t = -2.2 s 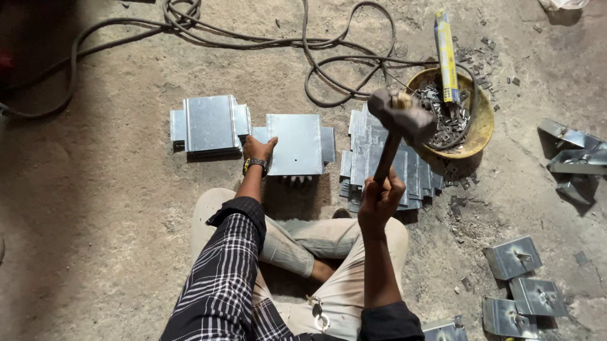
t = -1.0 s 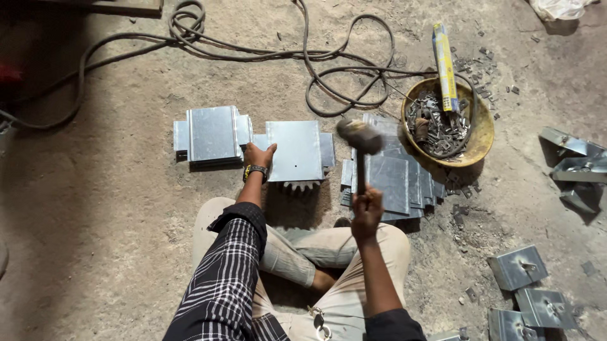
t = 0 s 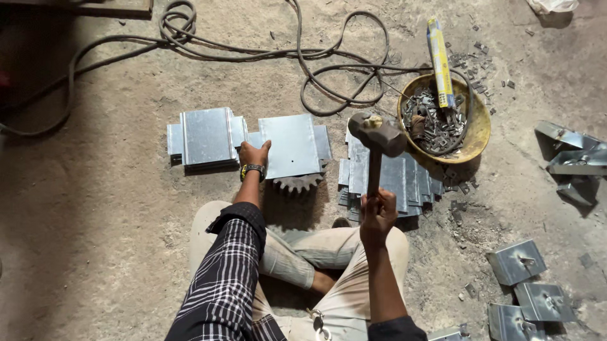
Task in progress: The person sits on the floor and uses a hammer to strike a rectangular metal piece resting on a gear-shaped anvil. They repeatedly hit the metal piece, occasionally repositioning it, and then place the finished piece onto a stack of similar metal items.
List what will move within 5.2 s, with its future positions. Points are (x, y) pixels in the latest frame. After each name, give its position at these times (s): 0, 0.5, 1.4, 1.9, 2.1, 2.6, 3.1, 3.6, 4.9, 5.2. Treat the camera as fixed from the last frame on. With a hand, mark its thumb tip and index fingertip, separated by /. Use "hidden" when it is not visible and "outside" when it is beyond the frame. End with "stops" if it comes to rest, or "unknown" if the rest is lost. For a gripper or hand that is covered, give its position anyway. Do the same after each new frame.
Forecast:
hammer with wooden handle: (376, 156) (369, 163) (347, 165) (347, 174) (327, 180) (345, 168) (333, 160) (329, 155) (332, 153) (330, 144)
tabbed metal plate with small hole: (289, 146) (289, 147) (288, 142) (288, 142) (286, 143) (290, 151) (289, 168) (289, 167) (288, 172) (287, 173)
left hand: (271, 143)/(248, 146) (269, 141)/(246, 143) (268, 137)/(246, 140) (268, 138)/(246, 141) (268, 137)/(246, 140) (271, 145)/(248, 147) (269, 162)/(246, 162) (269, 162)/(247, 164) (267, 164)/(246, 164) (266, 169)/(245, 168)
right hand: (369, 197)/(368, 196) (362, 205)/(364, 203) (355, 205)/(355, 199) (352, 211)/(350, 206) (345, 209)/(345, 208) (352, 204)/(351, 205) (341, 190)/(341, 184) (341, 185)/(340, 178) (342, 185)/(339, 179) (339, 179)/(339, 170)

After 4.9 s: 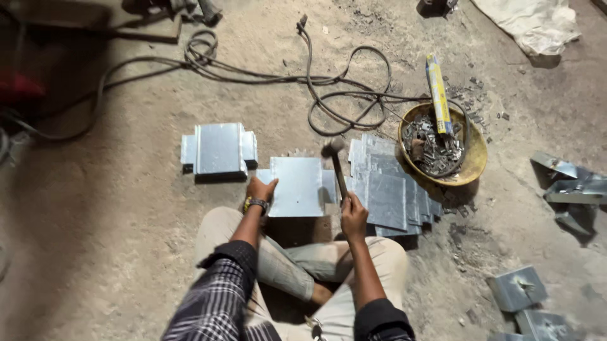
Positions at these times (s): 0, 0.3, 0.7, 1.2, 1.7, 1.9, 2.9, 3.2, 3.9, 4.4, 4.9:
hammer with wooden handle: (338, 166) (335, 157) (339, 166) (334, 175) (332, 181) (348, 163) (355, 151) (341, 165) (346, 158) (349, 161) (349, 166)
tabbed metal plate with small hole: (296, 187) (295, 188) (296, 184) (296, 176) (297, 175) (294, 173) (285, 178) (285, 180) (284, 178) stops
left hand: (277, 178)/(257, 179) (276, 182)/(256, 182) (276, 178)/(256, 180) (278, 170)/(259, 173) (277, 168)/(257, 171) (277, 168)/(257, 172) (265, 174)/(245, 177) stops
right hand: (347, 196)/(345, 190) (344, 191)/(344, 182) (348, 197)/(348, 190) (343, 203)/(345, 191) (343, 204)/(345, 191) (350, 203)/(352, 190) (356, 194)/(357, 177) (345, 195)/(347, 183) (350, 199)/(352, 181) stops

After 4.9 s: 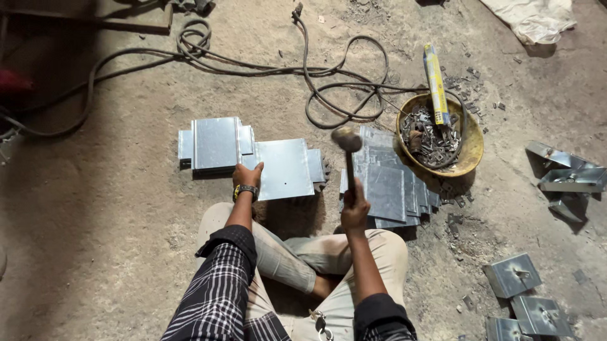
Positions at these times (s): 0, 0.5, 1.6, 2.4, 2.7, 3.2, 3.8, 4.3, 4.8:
hammer with wooden handle: (349, 160) (345, 165) (344, 170) (337, 173) (340, 173) (346, 183) (371, 177) (360, 177) (354, 155)
tabbed metal plate with small hole: (284, 169) (284, 167) (284, 166) (282, 162) (283, 162) (284, 163) (309, 190) (303, 186) (284, 182)
left hand: (263, 164)/(242, 167) (264, 163)/(243, 167) (263, 160)/(243, 164) (262, 158)/(242, 162) (261, 157)/(241, 162) (260, 154)/(242, 157) (293, 220)/(298, 215) (268, 188)/(253, 182) (261, 184)/(240, 182)
right hand: (345, 190)/(352, 177) (348, 195)/(352, 181) (352, 201)/(353, 189) (349, 199)/(350, 190) (349, 203)/(350, 193) (354, 207)/(355, 201) (370, 204)/(371, 198) (363, 203)/(365, 197) (354, 195)/(355, 184)

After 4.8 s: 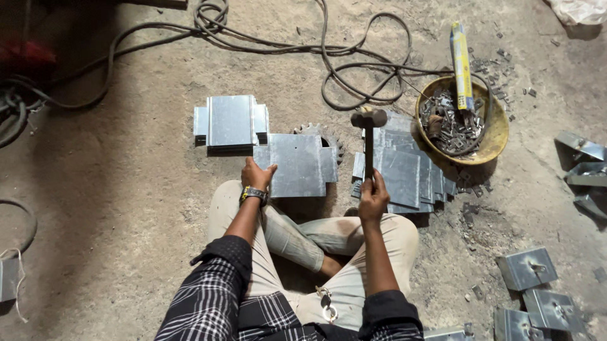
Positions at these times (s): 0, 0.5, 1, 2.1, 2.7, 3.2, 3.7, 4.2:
hammer with wooden handle: (369, 141) (354, 153) (355, 188) (327, 213) (330, 212) stops
tabbed metal plate with small hole: (296, 165) (297, 166) (293, 164) (391, 176) stops
tabbed metal plate with ridges: (230, 120) (230, 120) (230, 120) (230, 120) (231, 120) (233, 117) (231, 119) (284, 144)
left hand: (273, 166)/(252, 163) (276, 167)/(255, 166) (260, 157)/(254, 154) (240, 139)/(241, 147) (239, 139)/(242, 148) (244, 133)/(243, 151) (241, 141)/(237, 148) (290, 167)/(286, 163)
right hand: (366, 181)/(368, 171) (359, 187)/(360, 178) (357, 205)/(359, 204) (339, 225)/(345, 221) (344, 221)/(350, 219) (346, 223)/(350, 220) (345, 219)/(349, 216) (343, 219)/(346, 215)

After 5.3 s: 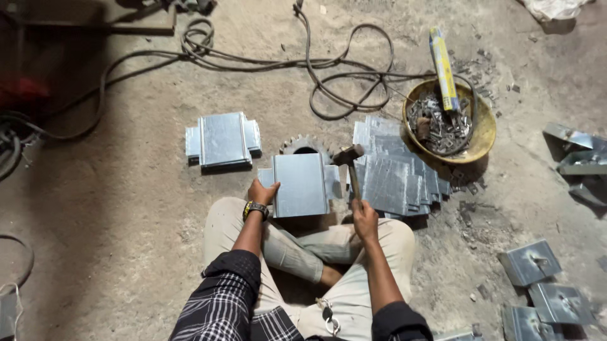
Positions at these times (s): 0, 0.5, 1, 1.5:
hammer with wooden handle: (353, 173) (442, 140) (346, 150) (407, 154)
right hand: (356, 202)/(357, 206) (395, 180)/(384, 169) (349, 177)/(346, 189) (371, 166)/(365, 166)

